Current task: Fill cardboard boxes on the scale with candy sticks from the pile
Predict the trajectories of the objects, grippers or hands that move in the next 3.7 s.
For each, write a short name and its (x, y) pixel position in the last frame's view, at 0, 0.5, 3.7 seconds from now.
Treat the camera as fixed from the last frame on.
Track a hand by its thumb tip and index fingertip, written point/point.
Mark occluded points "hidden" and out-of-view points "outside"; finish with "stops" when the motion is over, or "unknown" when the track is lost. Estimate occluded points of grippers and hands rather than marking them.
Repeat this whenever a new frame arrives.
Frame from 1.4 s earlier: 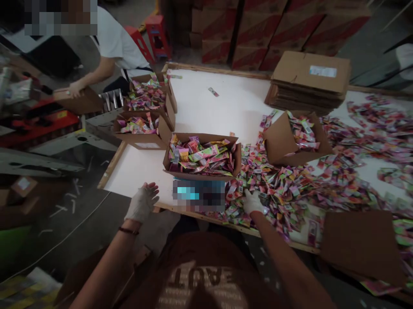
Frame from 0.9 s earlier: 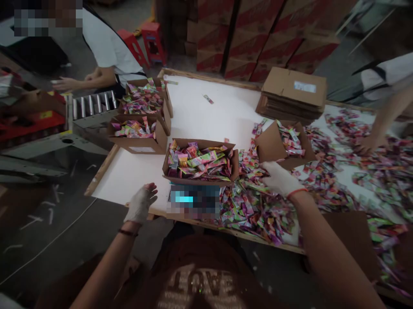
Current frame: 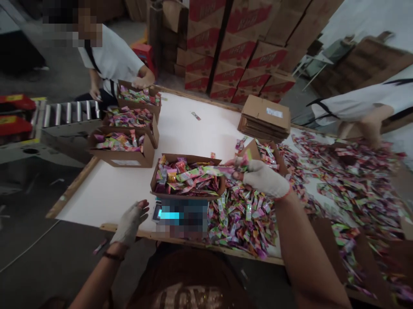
open cardboard box of candy: (263, 155) (263, 155) (208, 176)
left hand: (144, 202)/(144, 201) (126, 191)/(128, 191) unknown
right hand: (230, 177)/(225, 171) (251, 203)/(255, 204) (224, 198)/(216, 198)

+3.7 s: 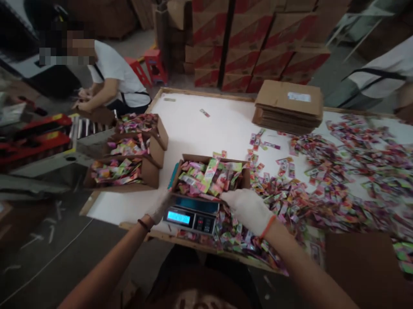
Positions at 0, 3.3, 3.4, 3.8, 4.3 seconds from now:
right hand: (231, 203)/(222, 203) (254, 223)/(251, 222) (264, 219)/(260, 219) (267, 184)/(265, 184) (267, 214)/(264, 214)

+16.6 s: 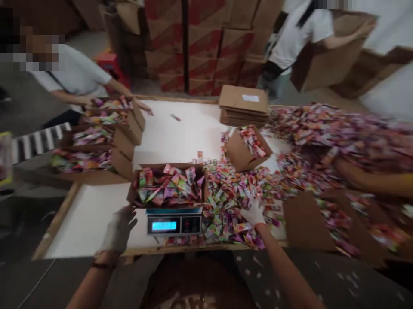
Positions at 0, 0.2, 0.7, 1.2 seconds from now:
right hand: (232, 206)/(243, 193) (233, 211)/(243, 203) unknown

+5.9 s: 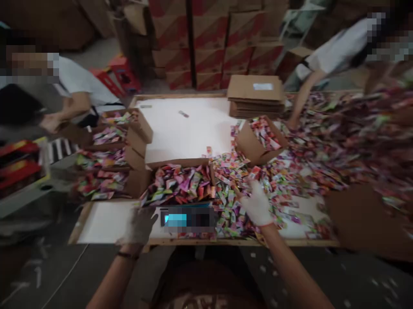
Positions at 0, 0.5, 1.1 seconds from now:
left hand: (137, 207)/(140, 210) (133, 218)/(139, 214) (131, 207)/(134, 203)
right hand: (235, 194)/(240, 182) (263, 198)/(261, 194) (215, 185)/(212, 179)

